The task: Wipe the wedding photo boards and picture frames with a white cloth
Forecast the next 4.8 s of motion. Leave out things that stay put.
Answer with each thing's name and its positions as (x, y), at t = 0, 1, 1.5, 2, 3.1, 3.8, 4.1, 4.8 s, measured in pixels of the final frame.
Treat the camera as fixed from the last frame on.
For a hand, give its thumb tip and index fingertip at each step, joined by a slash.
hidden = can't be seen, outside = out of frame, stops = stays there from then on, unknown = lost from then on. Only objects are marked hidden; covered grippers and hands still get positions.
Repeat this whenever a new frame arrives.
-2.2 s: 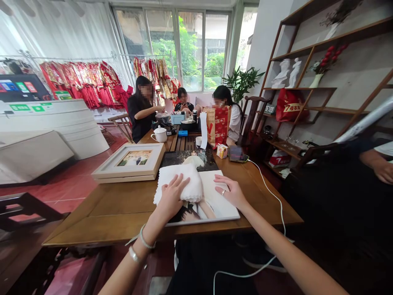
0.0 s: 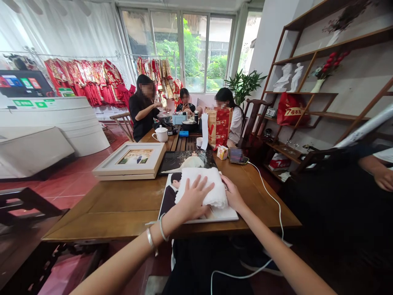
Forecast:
white folded cloth: (201, 188) (200, 188) (176, 200) (201, 193) (178, 190) (182, 186) (183, 186) (188, 200)
left hand: (204, 206)/(214, 185) (200, 205)/(213, 185) (171, 222)/(189, 194) (205, 214)/(214, 191) (179, 205)/(192, 187) (196, 201)/(194, 182) (197, 204)/(195, 184) (191, 197)/(196, 185)
right hand: (220, 187)/(215, 174) (219, 189)/(210, 180) stops

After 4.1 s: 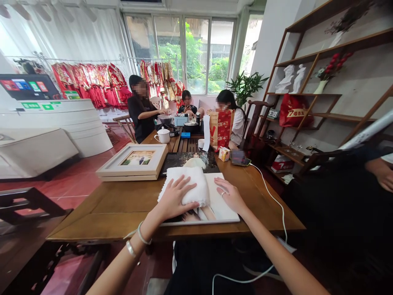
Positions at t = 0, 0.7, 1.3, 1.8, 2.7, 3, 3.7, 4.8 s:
white folded cloth: (184, 187) (189, 201) (188, 188) (178, 207) (172, 190) (180, 182) (191, 191) (195, 178)
left hand: (199, 205)/(197, 185) (193, 199)/(198, 186) (193, 202)/(195, 191) (184, 244)/(190, 209) (173, 207)/(191, 190) (189, 197)/(195, 178) (207, 221)/(208, 187) (204, 190)/(211, 176)

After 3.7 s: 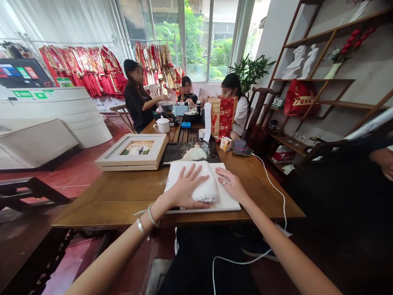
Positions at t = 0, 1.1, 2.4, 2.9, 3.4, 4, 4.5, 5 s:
white folded cloth: (192, 181) (196, 168) (203, 165) (196, 181) (182, 179) (170, 190) (179, 179) (179, 174)
left hand: (208, 210)/(209, 177) (205, 180)/(212, 166) (214, 172)/(219, 164) (206, 193)/(216, 180) (193, 190)/(199, 174) (183, 207)/(190, 186) (188, 192)/(197, 176) (188, 183)/(194, 169)

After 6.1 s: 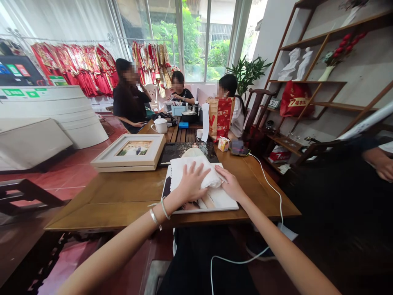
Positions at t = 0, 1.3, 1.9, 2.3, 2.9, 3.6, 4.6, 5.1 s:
white folded cloth: (195, 175) (201, 181) (182, 187) (179, 176) (185, 197) (177, 170) (203, 207) (185, 166)
left hand: (207, 187)/(210, 170) (211, 198)/(219, 179) (194, 203)/(203, 183) (189, 189)/(196, 173) (196, 221)/(207, 194) (188, 180)/(193, 166) (222, 232)/(223, 198) (198, 178)/(202, 164)

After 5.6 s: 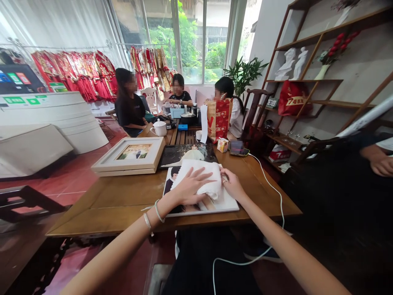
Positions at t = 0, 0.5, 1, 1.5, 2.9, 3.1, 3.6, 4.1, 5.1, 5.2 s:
white folded cloth: (198, 179) (203, 164) (203, 187) (198, 200) (177, 171) (175, 179) (177, 198) (179, 173) (182, 172) (182, 171)
left hand: (206, 195)/(217, 182) (212, 170)/(215, 163) (218, 207)/(224, 186) (212, 220)/(217, 194) (187, 179)/(192, 166) (187, 191)/(193, 176) (190, 220)/(200, 196) (191, 185)/(196, 170) (190, 183)/(192, 167) (188, 181)/(192, 166)
right hand: (221, 179)/(217, 177) (219, 179)/(215, 174) (222, 170)/(216, 172) (216, 178)/(213, 174) stops

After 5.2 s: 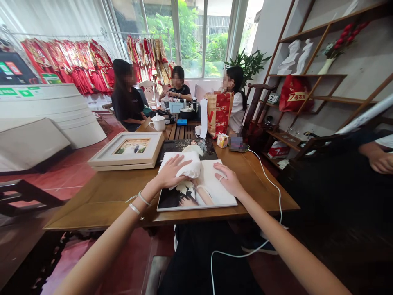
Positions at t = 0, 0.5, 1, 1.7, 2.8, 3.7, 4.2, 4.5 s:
white folded cloth: (181, 166) (182, 175) (191, 182) (197, 185) (202, 163) (184, 184) (176, 187) (177, 200)
left hand: (187, 176)/(191, 162) (190, 188)/(194, 170) (200, 199)/(203, 175) (209, 206)/(217, 181) (211, 174)/(215, 158) (197, 197)/(203, 177) (189, 202)/(195, 180) (193, 220)/(200, 193)

